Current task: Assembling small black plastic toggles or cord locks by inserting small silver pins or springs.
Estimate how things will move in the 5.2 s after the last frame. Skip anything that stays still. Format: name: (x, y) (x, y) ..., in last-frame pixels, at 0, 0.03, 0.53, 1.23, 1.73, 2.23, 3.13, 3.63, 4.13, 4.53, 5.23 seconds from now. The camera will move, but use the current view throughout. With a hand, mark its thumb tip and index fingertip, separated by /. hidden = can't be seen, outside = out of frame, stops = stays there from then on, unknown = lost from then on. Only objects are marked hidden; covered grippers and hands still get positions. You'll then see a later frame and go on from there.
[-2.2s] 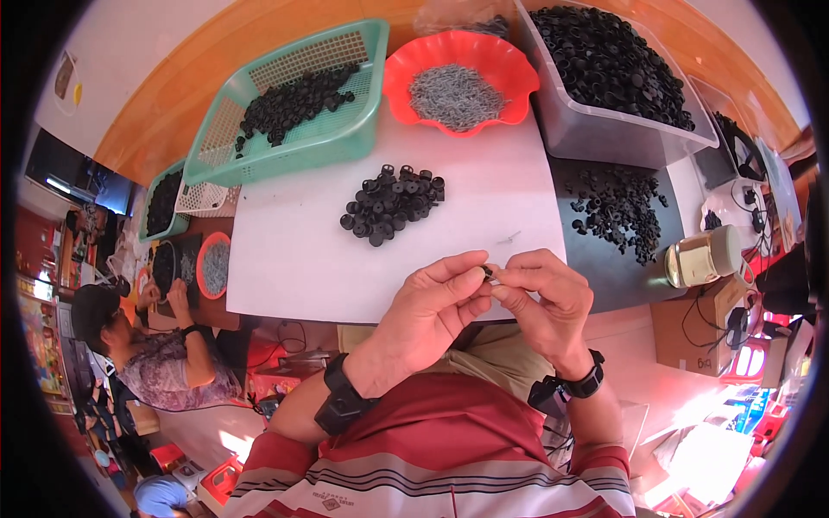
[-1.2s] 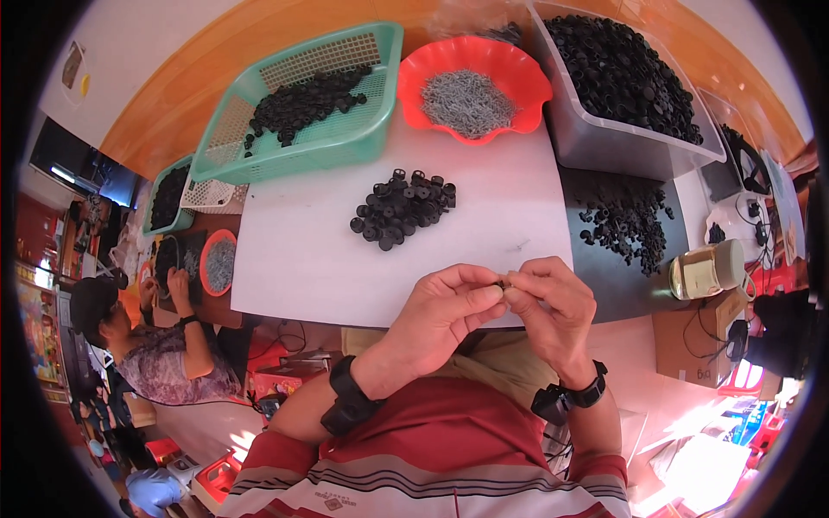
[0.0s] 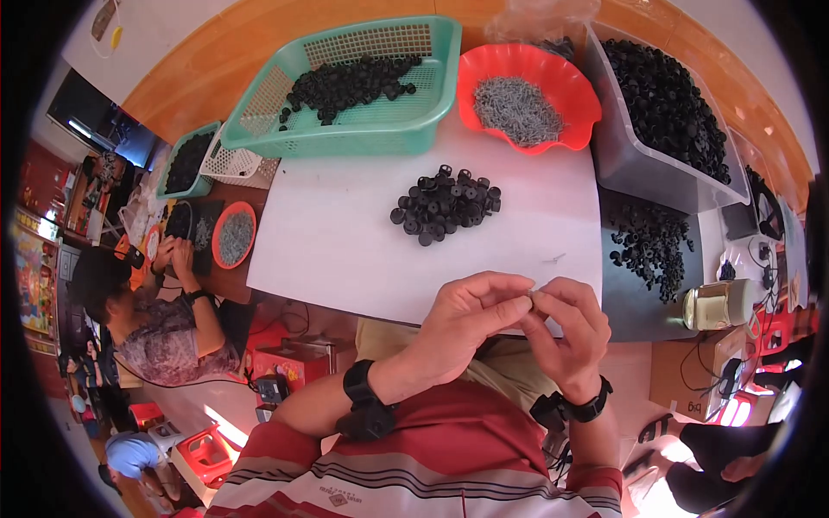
black plastic toggle half: (531, 299) (531, 298) (519, 301) (529, 301) (531, 297) (526, 293) (491, 300) (491, 302) (499, 304) stops
round black plastic toggle cap: (398, 216) (398, 216) (398, 216) (398, 216) (395, 219) (428, 257) (473, 292) (482, 297) (492, 297) (495, 295) (500, 298)
small silver spring: hidden hidden hidden (518, 298) (517, 291) (514, 288) (484, 299) hidden hidden hidden hidden
left hand: (518, 305)/(528, 283) (516, 303)/(526, 282) (504, 306)/(505, 287) (399, 229)/(392, 205) (395, 231)/(391, 209) (430, 274)/(428, 247) (455, 291)/(470, 275) (467, 299)/(481, 279) (476, 300)/(489, 283) (478, 297)/(491, 282) (486, 301)/(498, 287)
right hand: (524, 311)/(536, 290) (524, 310)/(535, 290) (512, 305)/(525, 290) (519, 311)/(534, 291) (523, 306)/(535, 287) (515, 304)/(528, 283) (487, 311)/(497, 291) (487, 314)/(497, 293) (493, 314)/(502, 292) (495, 312)/(507, 287) (498, 313)/(512, 290)

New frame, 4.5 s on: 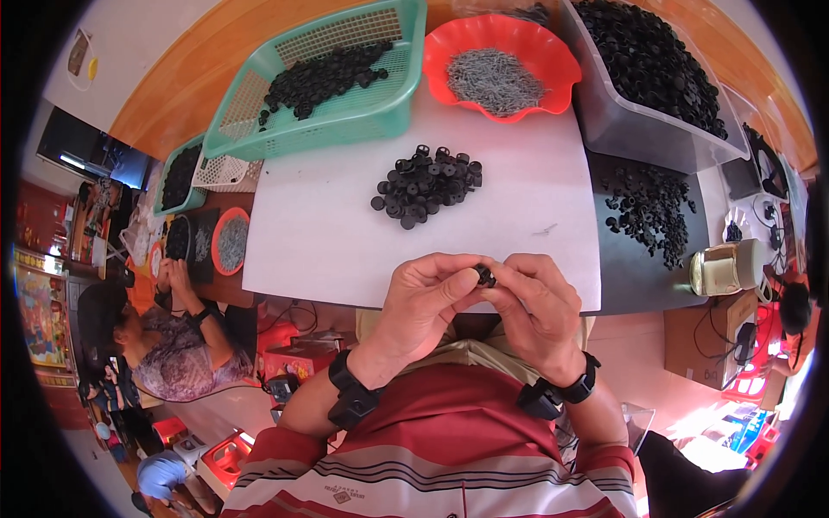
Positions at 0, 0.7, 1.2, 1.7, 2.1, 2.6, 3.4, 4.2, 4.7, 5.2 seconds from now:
round black plastic toggle cap: (482, 273) (487, 276) (492, 275) (500, 278) (506, 282) (416, 260) (331, 194) hidden hidden hidden
left hand: (465, 276)/(478, 260) (473, 281)/(486, 264) (478, 286)/(490, 265) (490, 291)/(501, 270) (493, 292)/(503, 275) (410, 268)/(415, 254) (336, 203)/(335, 187) (357, 193)/(351, 174) (381, 217)/(376, 193) (388, 225)/(387, 199)
right hand: (484, 290)/(492, 264) (489, 291)/(498, 267) (494, 291)/(502, 267) (504, 289)/(508, 272) (503, 291)/(512, 285) (546, 247)/(549, 233) (563, 244)/(545, 233) (550, 237)/(547, 227) (547, 248)/(547, 245) (539, 266)/(537, 262)

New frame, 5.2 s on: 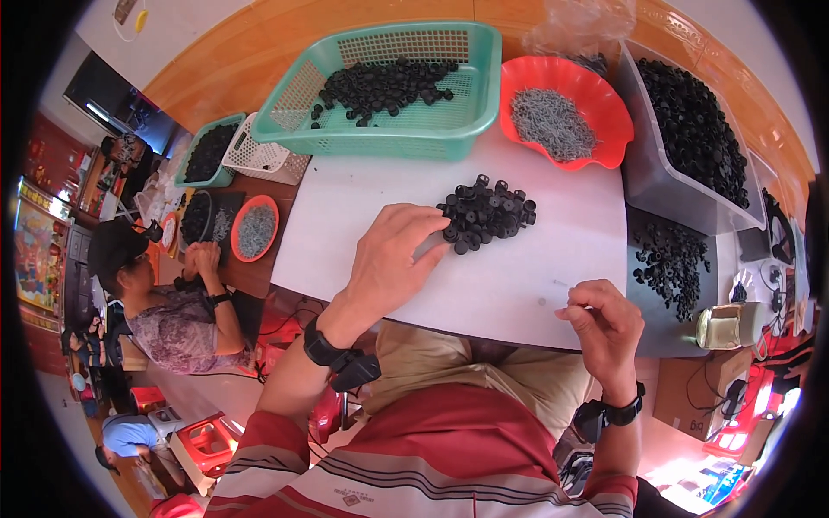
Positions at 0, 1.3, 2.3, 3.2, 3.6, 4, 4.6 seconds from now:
black plastic toggle half: hidden (444, 246) (504, 312) (519, 320) (517, 323) (520, 325) (522, 329)
left hand: (437, 246)/(443, 221) (440, 258)/(441, 241) (499, 321)/(500, 287) (516, 331)/(518, 290) (515, 334)/(519, 293) (516, 335)/(527, 296) (519, 341)/(519, 306)
right hand: (573, 305)/(572, 302) (554, 326)/(551, 319) (519, 331)/(516, 318) (528, 334)/(524, 323) (528, 332)/(525, 323) (531, 335)/(527, 326) (533, 343)/(526, 320)

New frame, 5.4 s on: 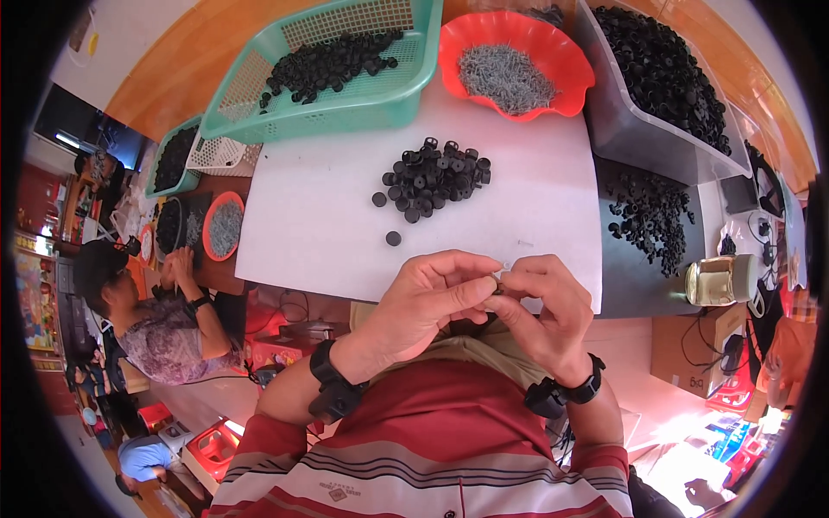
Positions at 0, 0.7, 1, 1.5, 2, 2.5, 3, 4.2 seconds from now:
black plastic toggle half: (497, 281) (511, 277) (510, 278) (517, 274) (508, 274) (494, 276) (484, 279) (487, 287)
round black plastic toggle cap: (394, 238) (408, 242) (414, 243) (425, 246) (457, 262) (464, 265) (470, 271) (480, 282)
small silver spring: hidden (504, 268) (503, 269) (507, 267) (497, 269) (485, 273) hidden hidden
left hand: (484, 286)/(497, 268) (411, 262)/(406, 239) (392, 251)/(397, 236) (425, 262)/(434, 233) (447, 269)/(461, 247) (447, 270)/(465, 247) (449, 274)/(471, 252) (470, 287)/(484, 265)
right hand: (489, 300)/(500, 273) (500, 286)/(515, 266) (501, 286)/(515, 265) (507, 285)/(517, 261) (498, 286)/(508, 262) (488, 287)/(497, 265) (479, 289)/(488, 268) (482, 296)/(491, 270)

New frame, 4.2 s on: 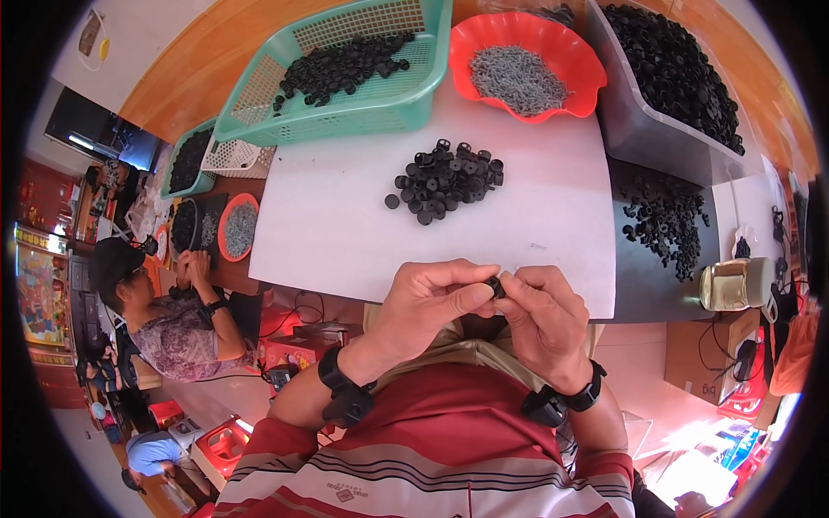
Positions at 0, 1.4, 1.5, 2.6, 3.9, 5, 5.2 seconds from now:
black plastic toggle half: (499, 290) (472, 281) (473, 281) hidden hidden hidden hidden
round black plastic toggle cap: (492, 285) (467, 276) (468, 276) (363, 163) hidden hidden hidden
black plastic toggle half: (391, 201) (391, 201) (391, 201) (391, 201) (410, 219) (454, 223) (472, 243)
left hand: (482, 290)/(497, 268) (464, 287)/(470, 263) (465, 287)/(471, 263) (367, 177)/(363, 154) (409, 234)/(412, 212) (446, 234)/(452, 218) (463, 258)/(468, 239)
right hand: (494, 299)/(503, 273) (548, 270)/(552, 249) (550, 269)/(552, 248) (551, 262)/(544, 250) (531, 273)/(531, 261) (534, 274)/(538, 262) (526, 271)/(529, 260)

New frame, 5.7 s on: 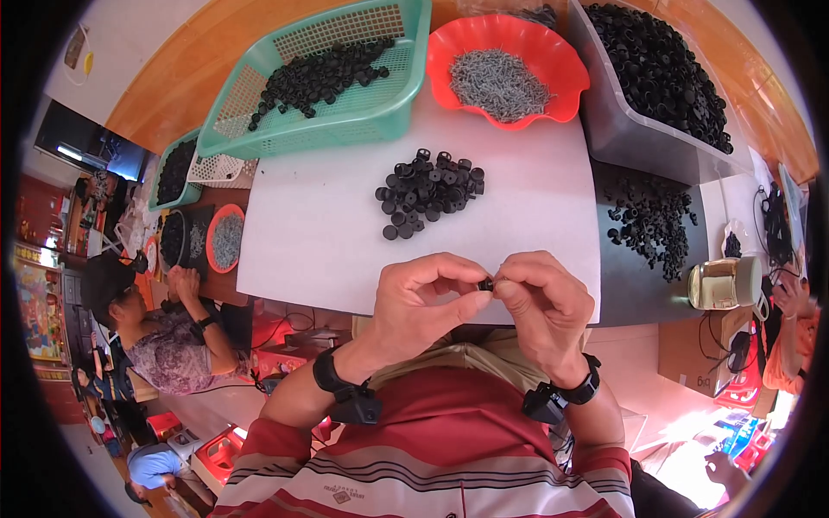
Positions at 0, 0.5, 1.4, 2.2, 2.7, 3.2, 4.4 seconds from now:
round black plastic toggle cap: (390, 232) (390, 232) (390, 232) (390, 232) (390, 232) (392, 233) (445, 275)
small silver spring: (495, 282) hidden hidden hidden (488, 278) (488, 276) (466, 285)
left hand: (481, 299)/(484, 277) (479, 296)/(487, 272) (472, 289)/(487, 280) (466, 280)/(482, 264) (431, 277)/(425, 254) (392, 249)/(395, 234) (431, 279)/(451, 260)
right hand: (496, 286)/(502, 271) (500, 287)/(505, 275) (482, 300)/(486, 268) (482, 293)/(492, 269) (490, 292)/(502, 271) (492, 292)/(503, 271) (472, 299)/(480, 276)

